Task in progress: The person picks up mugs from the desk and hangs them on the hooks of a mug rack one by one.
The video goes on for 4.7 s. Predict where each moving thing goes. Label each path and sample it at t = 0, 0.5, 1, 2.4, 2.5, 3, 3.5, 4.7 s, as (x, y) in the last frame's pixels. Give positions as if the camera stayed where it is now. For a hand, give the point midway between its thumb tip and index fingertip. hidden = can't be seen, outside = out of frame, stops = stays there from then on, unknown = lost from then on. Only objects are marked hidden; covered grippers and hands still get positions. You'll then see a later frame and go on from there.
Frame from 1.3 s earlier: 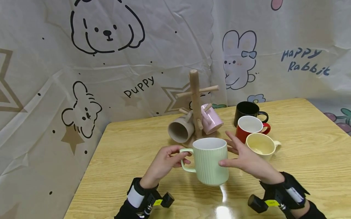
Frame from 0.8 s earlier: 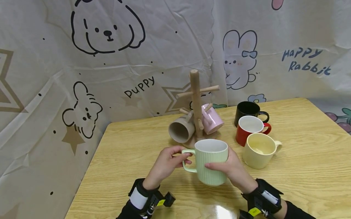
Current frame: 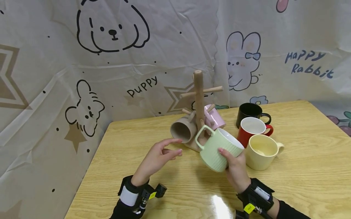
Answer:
light green ribbed mug: (219, 150) (215, 146) (207, 144) (207, 137) stops
pale yellow mug: (262, 152) (262, 152) (262, 152) (262, 152) (262, 152) (262, 152) (260, 151) (217, 149)
left hand: (179, 144) (181, 147) (183, 150) (182, 151) (182, 151) (182, 150) (183, 151) (179, 149)
right hand: (217, 142) (212, 138) (206, 140) (226, 127) (221, 125) (274, 139) (270, 145) (235, 140)

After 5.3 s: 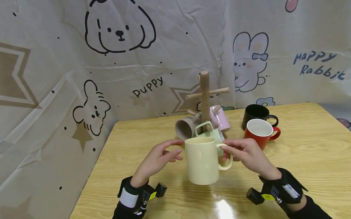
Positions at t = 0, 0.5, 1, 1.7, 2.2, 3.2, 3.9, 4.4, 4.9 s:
pale yellow mug: (202, 161) (198, 159) (197, 159) (180, 125) (181, 111) (199, 111) (200, 111) (195, 110) (195, 110)
left hand: (179, 145) (186, 144) (194, 150) (173, 122) (172, 108) (185, 108) (181, 111) (158, 121) (157, 133)
right hand: (216, 146) (212, 148) (209, 149) (228, 131) (232, 128) (235, 127) (234, 127) (240, 123) (231, 111)

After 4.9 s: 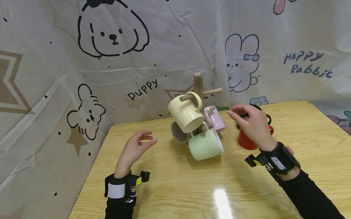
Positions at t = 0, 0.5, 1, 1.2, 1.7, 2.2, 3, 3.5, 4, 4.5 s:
red mug with white inside: (247, 139) (247, 139) (247, 139) (247, 139) (247, 139) (247, 139) (247, 139) (250, 135) (257, 126) (231, 137)
wooden mug rack: (200, 93) (200, 94) (201, 104) (201, 108) (198, 105) (198, 110) stops
left hand: (152, 135) (151, 142) (153, 143) (153, 143) (157, 144) stops
right hand: (225, 111) (212, 97) (213, 100) (209, 102) (197, 103) (198, 109) (265, 128) (262, 130) (273, 123) (252, 127)

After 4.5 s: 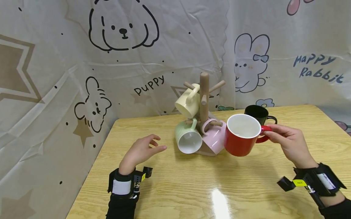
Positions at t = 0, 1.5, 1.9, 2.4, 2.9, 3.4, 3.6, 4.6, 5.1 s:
red mug with white inside: (242, 135) (210, 153) (207, 157) (207, 145) (202, 122) (207, 120) (208, 120) (212, 119) (207, 118)
left hand: (161, 142) (196, 143) (199, 145) (196, 136) (188, 119) (192, 116) (192, 116) (197, 121) (195, 130)
right hand: (258, 128) (221, 142) (217, 144) (228, 132) (234, 129) (234, 130) (233, 130) stops

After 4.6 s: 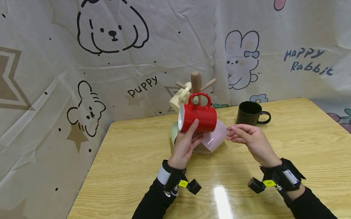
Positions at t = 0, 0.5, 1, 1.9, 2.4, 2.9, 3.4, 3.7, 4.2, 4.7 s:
red mug with white inside: (197, 118) (179, 102) stops
wooden mug rack: (196, 89) (196, 89) (196, 89) (196, 88) (199, 88) (200, 101) (198, 99) (198, 99) (199, 107) (199, 107)
left hand: (190, 120) (189, 129) (175, 147) (156, 145) stops
right hand: (225, 129) (224, 129) (216, 94) (207, 87) (214, 93) (210, 98) (199, 100) (196, 100) (219, 107) (247, 116)

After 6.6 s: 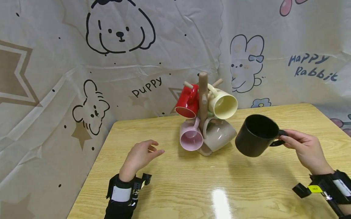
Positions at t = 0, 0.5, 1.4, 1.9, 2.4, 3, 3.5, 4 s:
black mug: (256, 136) (210, 149) (206, 165) (202, 161) (204, 162) (200, 131) (200, 121) (202, 119)
left hand: (159, 146) (158, 146) (163, 145) (196, 150) (199, 149) (188, 127) (187, 118) (189, 116)
right hand: (272, 133) (229, 142) (221, 151) (219, 151) (218, 150) (234, 135) (232, 137) (228, 140)

